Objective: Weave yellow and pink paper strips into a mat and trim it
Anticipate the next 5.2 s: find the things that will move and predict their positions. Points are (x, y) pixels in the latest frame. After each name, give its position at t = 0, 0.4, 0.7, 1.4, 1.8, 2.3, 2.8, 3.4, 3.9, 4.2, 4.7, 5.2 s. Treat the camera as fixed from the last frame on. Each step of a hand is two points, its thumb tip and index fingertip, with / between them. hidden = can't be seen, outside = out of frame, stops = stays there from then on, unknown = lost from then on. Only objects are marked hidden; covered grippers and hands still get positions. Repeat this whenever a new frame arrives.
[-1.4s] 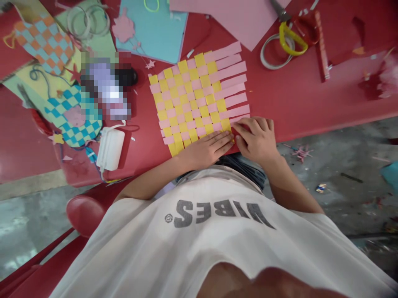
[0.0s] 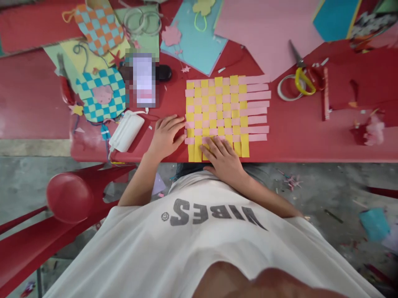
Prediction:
yellow and pink woven paper mat: (221, 116) (221, 116) (221, 116) (225, 112) (226, 115) (228, 118) (228, 119) (230, 119) (230, 119) (232, 117) (231, 118) (230, 124)
left hand: (185, 135)/(187, 124) (193, 104)/(197, 98) (197, 89)/(200, 83) (200, 86)/(199, 87) (201, 88)/(199, 88) (200, 88)/(197, 88) (197, 83)/(196, 84) (191, 84)/(197, 84) (193, 85)/(195, 82) (204, 98)/(199, 81) (205, 102)/(200, 84) (203, 101)/(198, 85)
right hand: (206, 166)/(200, 146) (211, 170)/(207, 147) (209, 112)/(209, 99) (203, 96)/(206, 91) (203, 96)/(203, 93) (205, 96)/(203, 95) (207, 96)/(204, 92) (230, 63)/(220, 61) (266, 65)/(262, 62) (270, 79)/(271, 78) (265, 83)/(266, 82) (293, 67)/(284, 67)

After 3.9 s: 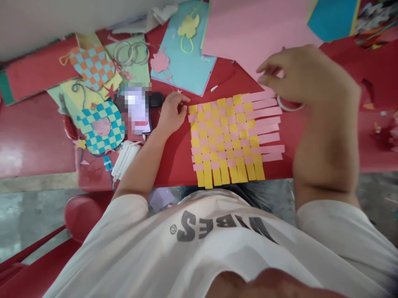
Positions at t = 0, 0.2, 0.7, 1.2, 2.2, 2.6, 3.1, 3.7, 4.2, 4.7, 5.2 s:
white tape roll: (290, 99) (290, 99) (290, 99) (290, 99) (362, 30) (216, 95) (223, 104) (224, 105) (219, 102) (231, 114) (233, 119)
left hand: (187, 107)/(189, 103) (199, 118)/(193, 102) (201, 122)/(194, 105) (200, 121)/(193, 106) (199, 116)/(192, 97) (220, 114)/(218, 79) (208, 94)/(212, 112) (216, 118)/(222, 100) (222, 123)/(220, 94) (229, 118)/(229, 113) (229, 121)/(227, 120)
right hand: (260, 82)/(255, 78) (267, 92)/(268, 91) (263, 96)/(264, 94) (290, 79)/(281, 79) (338, 48)/(348, 44) (226, 115)/(230, 108) (237, 102)/(230, 107) (238, 97)/(232, 102) (228, 106)/(225, 109) (234, 117)/(232, 110) (232, 120)/(229, 122)

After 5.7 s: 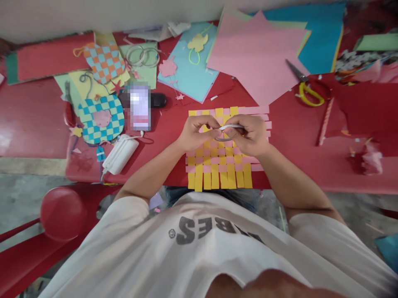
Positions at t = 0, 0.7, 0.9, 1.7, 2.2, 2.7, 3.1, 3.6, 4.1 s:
white tape roll: (228, 132) (226, 133) (230, 129) (232, 118) (235, 119) (232, 123) (278, 86) (275, 93) (275, 93)
small piece of white tape: hidden hidden hidden hidden hidden hidden (201, 99) (231, 118) (231, 120)
left hand: (224, 132)/(219, 134) (223, 127)/(215, 131) (223, 128)/(219, 127) (220, 126)/(223, 113) (225, 125)/(219, 128) (197, 104)/(192, 113) (199, 104)/(204, 100) (217, 138)/(233, 117) (220, 146)/(235, 118)
right hand: (223, 129)/(225, 133) (219, 132)/(226, 136) (219, 128)/(228, 132) (227, 125)/(231, 130) (220, 129)/(231, 136) (222, 141)/(230, 141) (261, 84)/(276, 86) (222, 127)/(235, 129) (234, 125)/(243, 135)

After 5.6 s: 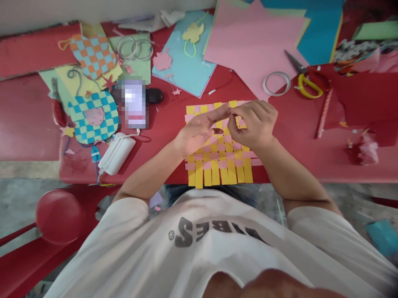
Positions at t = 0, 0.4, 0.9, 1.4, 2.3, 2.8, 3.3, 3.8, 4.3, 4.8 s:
left hand: (212, 133)/(233, 108) (212, 131)/(231, 110) (211, 131)/(231, 112) (220, 141)/(237, 121) (218, 143)/(235, 111) (221, 146)/(235, 108) (224, 146)/(237, 113) (224, 147)/(237, 112) (225, 145)/(236, 113) (226, 145)/(236, 109)
right hand: (231, 118)/(228, 115) (227, 115)/(228, 120) (230, 114)/(228, 116) (223, 120)/(225, 118) (230, 118)/(239, 127) (230, 118)/(238, 124) (230, 118)/(239, 126) (230, 120)/(236, 123) (228, 115)/(234, 120) (232, 107)/(231, 118)

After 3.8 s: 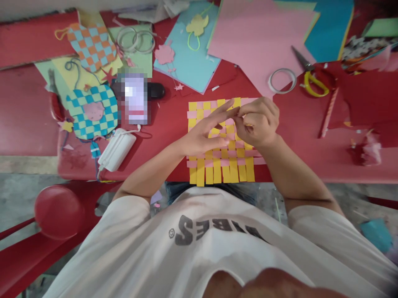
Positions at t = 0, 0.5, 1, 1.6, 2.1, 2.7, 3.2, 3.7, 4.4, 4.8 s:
small piece of white tape: (236, 114) (236, 113) (237, 103) (236, 106) (230, 101) (233, 101) (234, 103) (233, 105) (235, 114) (233, 108)
left hand: (228, 145)/(242, 109) (229, 143)/(241, 110) (231, 143)/(242, 106) (230, 140)/(240, 107) (217, 122)/(232, 100) (218, 121)/(232, 104) (220, 125)/(232, 104) (220, 126)/(233, 108) (227, 133)/(237, 111) (231, 142)/(240, 107)
right hand: (234, 118)/(239, 121) (233, 112)/(238, 117) (238, 104)/(236, 116) (229, 108)/(236, 115) (277, 66)/(281, 69) (232, 108)/(232, 105) (230, 112)/(235, 112) (233, 109)/(234, 110) (233, 118)/(242, 117) (231, 110)/(236, 116)

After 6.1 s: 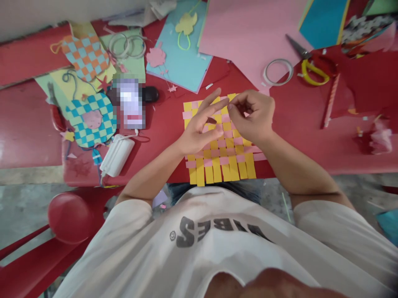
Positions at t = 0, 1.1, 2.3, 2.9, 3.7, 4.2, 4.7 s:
small piece of white tape: (228, 102) (219, 117) hidden hidden hidden hidden hidden
left hand: (225, 132)/(230, 103) (218, 116)/(216, 104) (179, 102)/(182, 88) (184, 101)/(184, 94) (190, 103)/(187, 99) (188, 105)/(187, 99) (187, 104)/(186, 98)
right hand: (227, 104)/(230, 110) (215, 121)/(223, 122) (186, 114)/(185, 97) (187, 112)/(184, 100) (187, 108)/(183, 97) (184, 106)/(188, 101) (187, 107)/(188, 100)

